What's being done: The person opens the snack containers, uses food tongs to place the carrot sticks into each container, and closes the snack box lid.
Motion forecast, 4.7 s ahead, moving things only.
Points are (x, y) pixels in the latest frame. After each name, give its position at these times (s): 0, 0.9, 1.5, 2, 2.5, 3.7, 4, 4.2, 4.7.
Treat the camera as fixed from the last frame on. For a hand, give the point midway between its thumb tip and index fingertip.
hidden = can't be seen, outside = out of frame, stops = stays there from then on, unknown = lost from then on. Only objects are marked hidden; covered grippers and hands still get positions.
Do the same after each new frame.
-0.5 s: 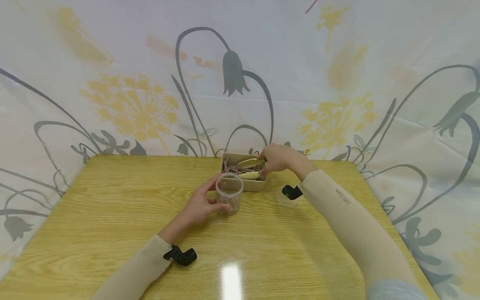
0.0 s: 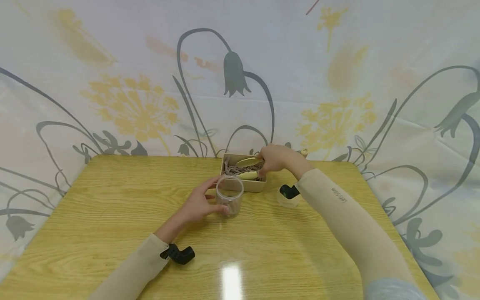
yellow-tipped food tongs: (262, 165) (261, 166) (265, 163) (271, 162) (272, 162) (272, 160) (270, 165) (268, 167) (263, 168)
bunch of brownish snack sticks: hidden (231, 169) (233, 167) (236, 163) (236, 160) (232, 156) (228, 163) (225, 171) (221, 179)
right hand: (258, 167) (257, 168) (262, 166) (268, 165) (270, 163) (272, 162) (270, 168) (268, 170) (261, 172)

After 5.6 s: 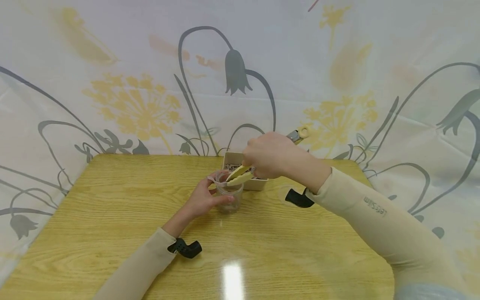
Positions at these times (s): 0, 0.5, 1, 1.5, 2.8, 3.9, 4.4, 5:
yellow-tipped food tongs: (257, 161) (249, 163) (244, 165) (246, 161) (265, 156) (269, 161) stops
right hand: (259, 170) (247, 171) (242, 173) (236, 176) (263, 160) (274, 166) (271, 166) (265, 164)

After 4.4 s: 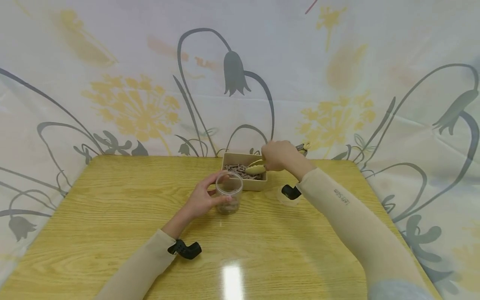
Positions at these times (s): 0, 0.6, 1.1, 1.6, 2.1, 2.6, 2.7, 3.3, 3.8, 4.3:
yellow-tipped food tongs: (264, 163) (266, 162) (260, 165) (257, 165) (266, 162) (269, 157) (270, 155) (270, 156) (268, 167) (265, 177)
bunch of brownish snack sticks: hidden hidden hidden (234, 170) (238, 168) (238, 162) (238, 160) (234, 159) (229, 170) (226, 182)
right hand: (269, 166) (264, 164) (262, 168) (258, 167) (264, 166) (268, 159) (268, 158) (269, 157) (268, 169) (263, 179)

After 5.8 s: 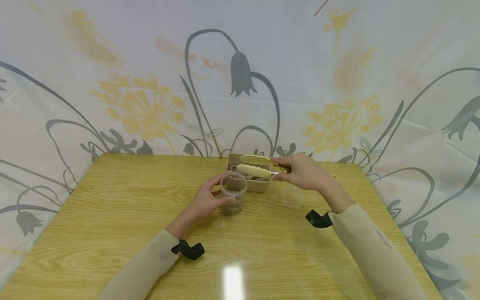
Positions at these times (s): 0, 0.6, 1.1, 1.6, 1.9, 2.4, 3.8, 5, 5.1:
yellow-tipped food tongs: (274, 168) (276, 164) (272, 166) (268, 168) (267, 168) (268, 167) (265, 165) stops
right hand: (272, 169) (275, 164) (272, 167) (267, 171) (266, 170) (266, 169) (262, 167) stops

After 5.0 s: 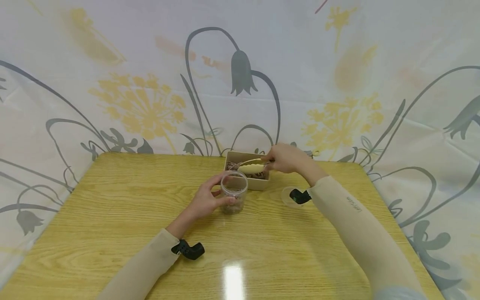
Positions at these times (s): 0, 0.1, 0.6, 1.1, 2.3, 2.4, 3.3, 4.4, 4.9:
yellow-tipped food tongs: (265, 163) (268, 162) (274, 156) (278, 152) (267, 169) (266, 169) (262, 162) (270, 164) (270, 165)
bunch of brownish snack sticks: (235, 167) (235, 166) (240, 159) (242, 155) (230, 180) (229, 181) hidden hidden hidden
right hand: (264, 165) (265, 164) (272, 158) (277, 154) (265, 172) (264, 172) (259, 169) (270, 166) (268, 167)

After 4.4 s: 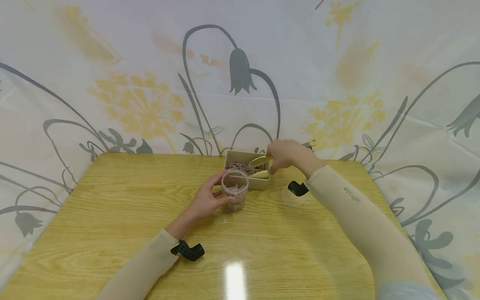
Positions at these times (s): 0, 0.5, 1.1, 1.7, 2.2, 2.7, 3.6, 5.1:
yellow-tipped food tongs: (270, 163) (270, 164) (272, 163) (278, 155) (279, 152) (273, 161) (268, 171) (274, 163)
bunch of brownish snack sticks: hidden hidden (243, 170) (243, 160) (242, 157) (233, 166) (228, 182) hidden
right hand: (270, 165) (268, 166) (272, 165) (277, 158) (277, 154) (271, 162) (265, 174) (271, 161)

